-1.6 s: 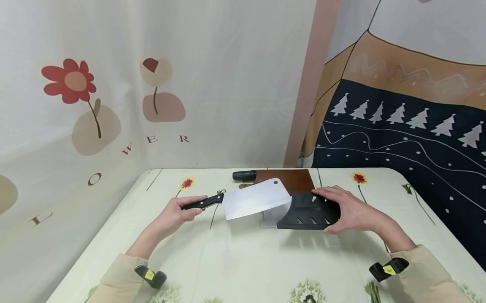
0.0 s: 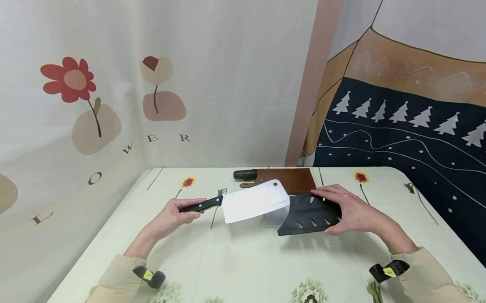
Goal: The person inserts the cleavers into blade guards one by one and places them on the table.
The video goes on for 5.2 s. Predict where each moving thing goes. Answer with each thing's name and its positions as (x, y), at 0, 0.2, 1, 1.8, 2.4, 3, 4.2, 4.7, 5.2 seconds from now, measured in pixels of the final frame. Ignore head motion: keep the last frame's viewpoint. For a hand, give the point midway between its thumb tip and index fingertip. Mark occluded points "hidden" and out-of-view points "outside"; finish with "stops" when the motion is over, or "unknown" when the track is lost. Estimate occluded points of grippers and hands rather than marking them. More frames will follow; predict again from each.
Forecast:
steel cleaver with black riveted handle: (241, 205) (241, 205) (240, 204) (240, 219) (241, 225) (242, 227) (254, 220) stops
black slotted blade guard: (311, 215) (310, 215) (310, 215) (310, 219) (310, 228) (311, 231) (305, 222) stops
left hand: (196, 209) (194, 209) (193, 208) (197, 216) (201, 217) (202, 219) (214, 216) stops
right hand: (311, 212) (311, 213) (311, 212) (311, 216) (311, 224) (311, 228) (306, 221) stops

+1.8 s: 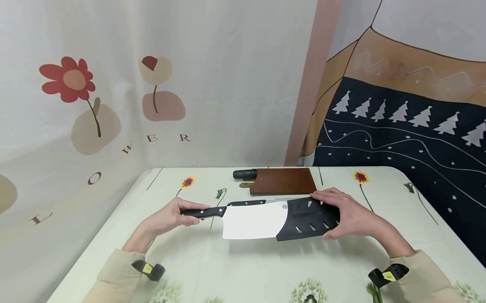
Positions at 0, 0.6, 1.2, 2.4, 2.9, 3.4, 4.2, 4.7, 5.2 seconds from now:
steel cleaver with black riveted handle: (239, 219) (240, 224) (241, 227) (254, 220) (255, 219) (252, 218) (264, 216) (262, 218) (265, 222)
black slotted blade guard: (309, 219) (309, 228) (310, 231) (304, 222) (305, 221) (303, 219) (295, 221) (293, 222) (289, 226)
left hand: (196, 216) (201, 217) (202, 218) (214, 216) (215, 216) (213, 215) (227, 212) (226, 214) (231, 220)
right hand: (310, 215) (310, 224) (310, 228) (305, 220) (307, 220) (305, 219) (298, 219) (295, 219) (291, 225)

